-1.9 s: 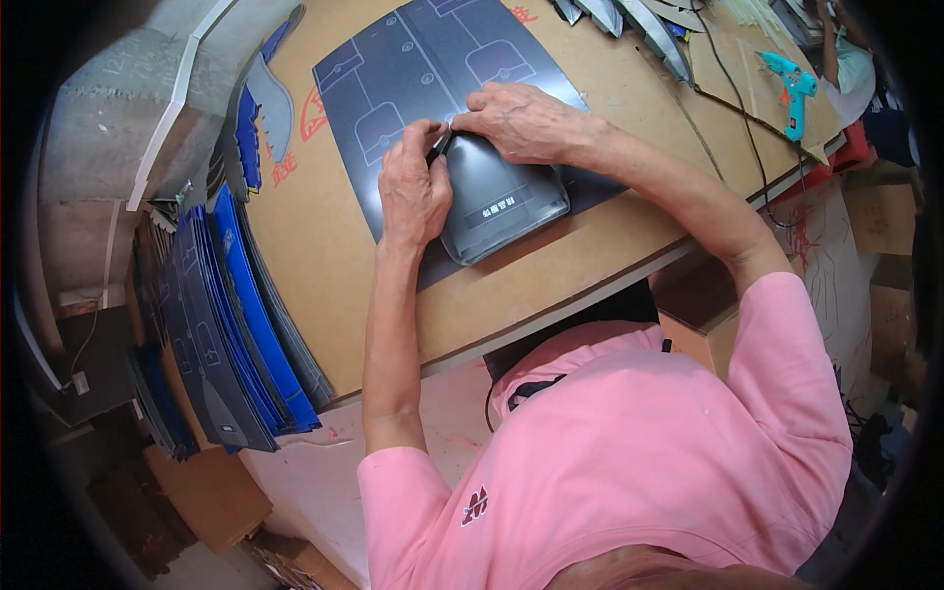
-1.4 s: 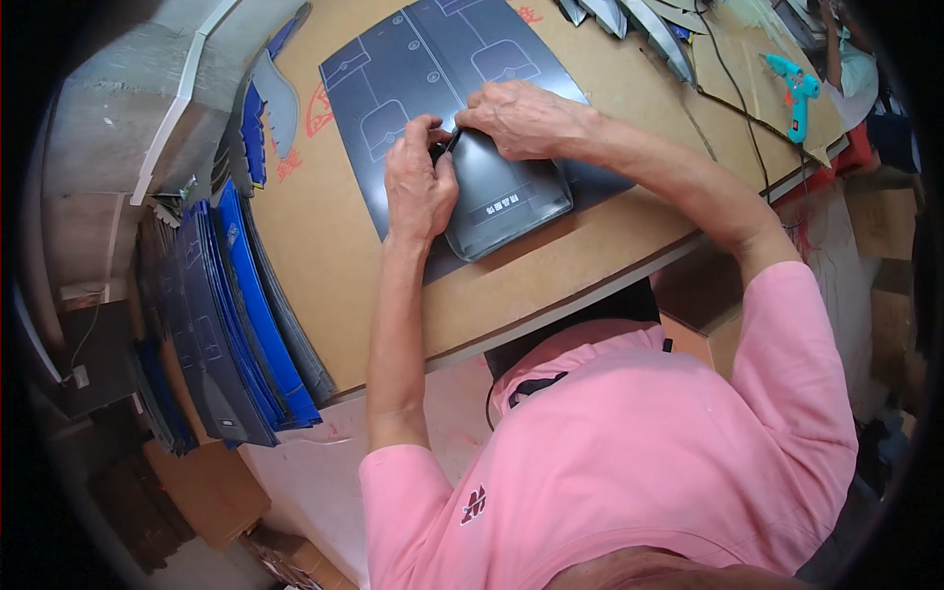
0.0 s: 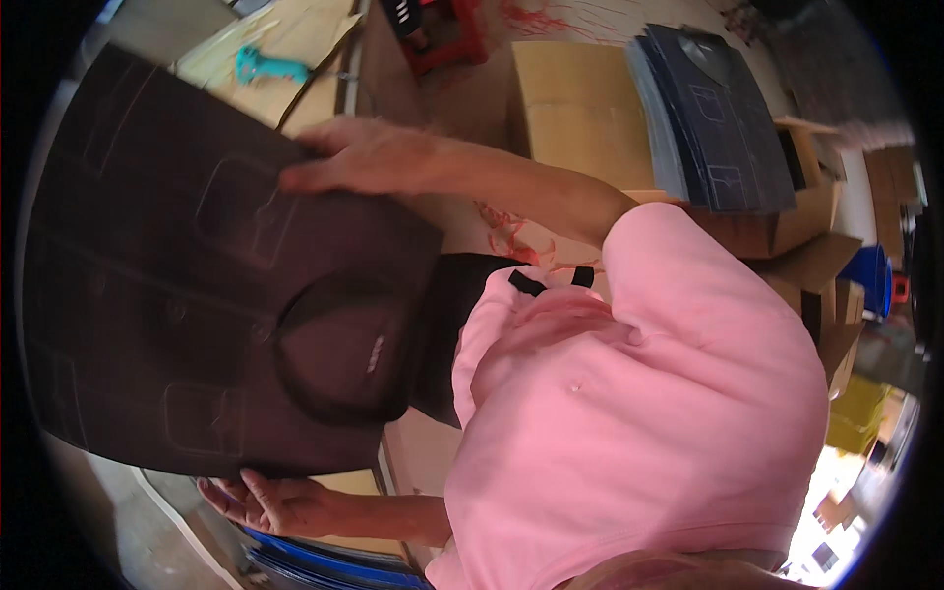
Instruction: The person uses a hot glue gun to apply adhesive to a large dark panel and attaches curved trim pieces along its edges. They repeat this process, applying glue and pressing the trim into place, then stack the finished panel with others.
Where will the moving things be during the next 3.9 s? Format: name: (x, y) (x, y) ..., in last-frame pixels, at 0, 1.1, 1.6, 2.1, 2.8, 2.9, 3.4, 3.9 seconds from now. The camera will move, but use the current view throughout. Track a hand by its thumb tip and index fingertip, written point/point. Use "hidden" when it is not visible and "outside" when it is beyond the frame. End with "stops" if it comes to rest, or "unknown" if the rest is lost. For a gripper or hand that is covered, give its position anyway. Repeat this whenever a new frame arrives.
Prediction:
dark jacket-print panel with raised collar: (221, 295) (704, 141) stops
flat dark jacket-print panel: outside outside outside outside (280, 496) (278, 484) (278, 445) (272, 429)
left hand: (238, 474)/(205, 472) (242, 441)/(250, 435) (314, 564)/(321, 562) (395, 577)/(387, 586) (319, 469)/(308, 470) (325, 448)/(320, 452) outside outside
right hand: (283, 187)/(281, 171) (798, 101)/(808, 113) outside (281, 22)/(264, 26) (252, 281)/(249, 279) (271, 371)/(275, 364) (294, 395)/(293, 394) (281, 369)/(272, 368)

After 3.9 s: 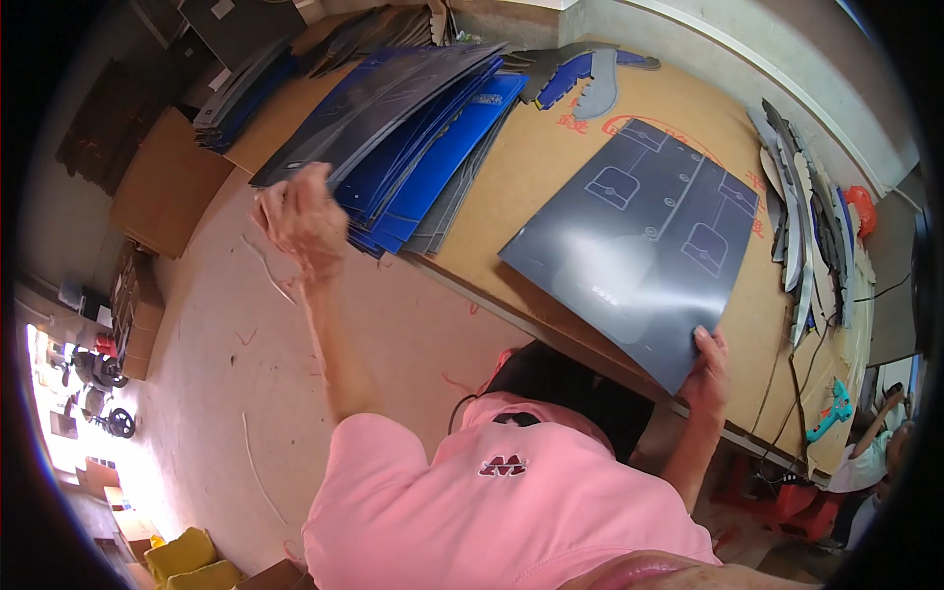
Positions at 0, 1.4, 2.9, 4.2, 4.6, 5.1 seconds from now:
flat dark jacket-print panel: (642, 243) (621, 247) hidden hidden hidden hidden
small stack of dark jacket-print panels: (369, 111) (615, 222) (706, 126) (680, 217) stops
long translucent glue stick: hidden hidden hidden hidden (851, 359) (879, 421)
left hand: (309, 182)/(322, 165) (533, 228)/(498, 184) (592, 227)/(571, 178) (577, 205)/(572, 178) stops
right hand: (700, 328)/(696, 306) (710, 306)/(731, 286) (724, 310)/(752, 281) (841, 397)/(845, 386) (839, 377)/(841, 373) (859, 421)/(859, 413)

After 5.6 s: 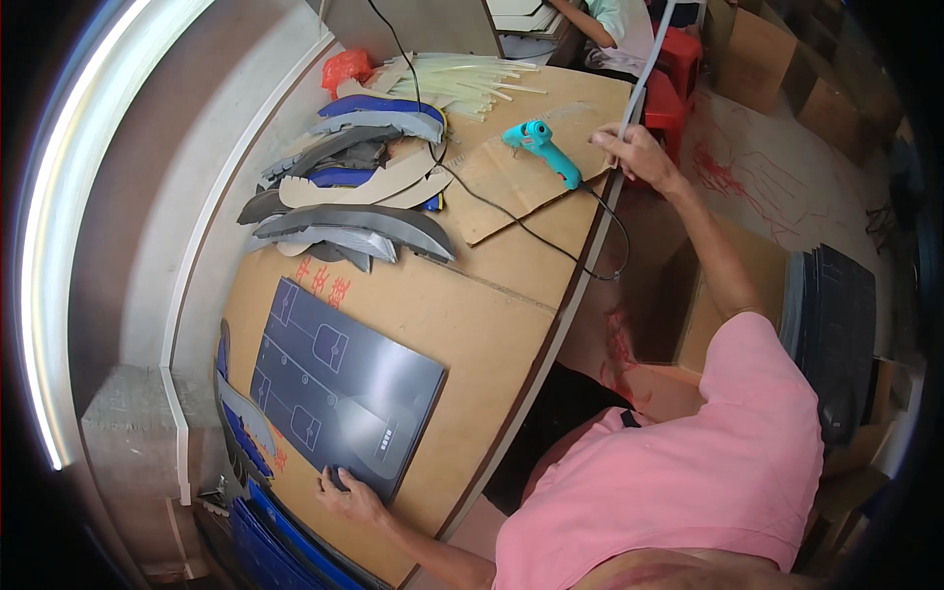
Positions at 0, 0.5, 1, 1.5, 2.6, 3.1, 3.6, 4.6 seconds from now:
long translucent glue stick: (643, 77) (467, 96) (363, 398) (429, 432) (494, 380) (603, 134) (570, 146) (489, 224)
turquoise hot glue gun: (538, 145) (538, 145) (538, 145) (538, 145) (538, 145) (538, 145) (537, 140) (340, 429)
left hand: (339, 473)/(325, 470) (350, 445)/(344, 430) (366, 395)/(361, 372) (441, 388)/(437, 390) (487, 382)/(454, 372) (440, 407)/(426, 398) (440, 402)/(434, 397) (423, 419)/(406, 381)
right hand: (597, 140)/(593, 144) (540, 193)/(536, 192) (513, 389)/(513, 376) (453, 398)/(464, 401) (506, 375)/(505, 366) (590, 162)/(590, 145) (557, 166)/(561, 160) (478, 298)/(467, 299)

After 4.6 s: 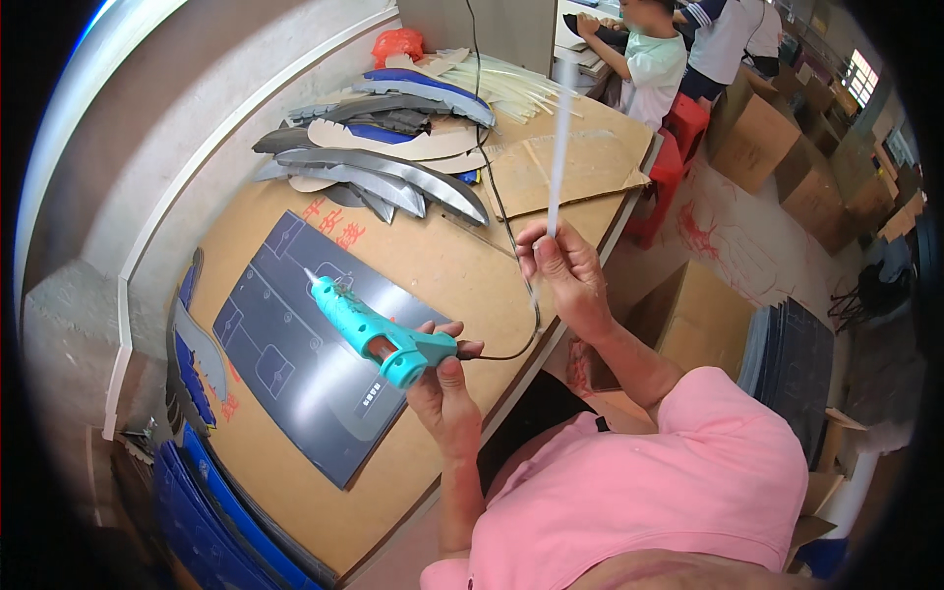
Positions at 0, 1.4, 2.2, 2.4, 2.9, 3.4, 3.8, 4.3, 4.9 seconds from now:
small stack of dark jacket-print panels: (313, 342) (313, 342) (313, 342) (313, 342) (340, 346) (340, 349) (327, 324) (342, 348) (350, 368)
long translucent glue stick: (556, 184) (588, 367) (609, 354) (608, 335) (560, 337) (590, 336) (595, 323) (549, 254) (602, 292)
turquoise hot glue gun: (378, 336) (373, 327) (410, 354) (424, 351) (405, 413) (411, 395) (408, 376) (390, 320) (402, 334)
left hand: (449, 357)/(426, 324) (450, 350)/(423, 332) (482, 387)/(465, 364) (378, 444)/(355, 426) (368, 457)/(348, 443) (350, 456)/(315, 435) (325, 415)/(291, 396) (353, 437)/(314, 421) (384, 473)/(328, 455)
right hand: (531, 245)/(514, 249) (498, 356)/(488, 345) (477, 350)/(465, 319) (497, 337)/(481, 305) (479, 409)/(467, 377) (480, 397)/(473, 360) (475, 377)/(466, 341) (430, 318)/(429, 299) (462, 331)/(457, 298)

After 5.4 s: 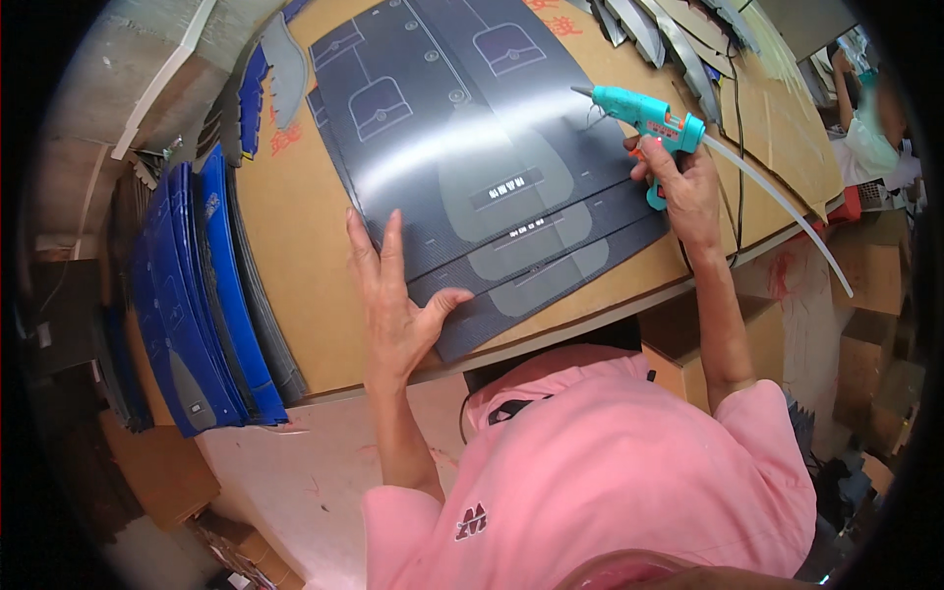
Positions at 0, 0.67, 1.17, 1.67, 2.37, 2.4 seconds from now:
small stack of dark jacket-print panels: (465, 118) (484, 132) (492, 139) (485, 87) (489, 173) (490, 176)
long translucent glue stick: (789, 206) (789, 247) (789, 262) (789, 239) (801, 316) (799, 326)
turquoise hot glue gun: (647, 117) (656, 147) (663, 157) (651, 131) (661, 211) (652, 231)
left hand: (469, 285)/(399, 215) (443, 264)/(427, 221) (437, 287)/(426, 254) (432, 271)/(425, 250) (439, 292)/(441, 281) (443, 292)/(443, 283)
right hand: (646, 139)/(637, 134) (649, 174)/(646, 157) (653, 187)/(650, 171) (645, 154)/(641, 143) (653, 235)/(656, 192) (648, 255)/(652, 206)

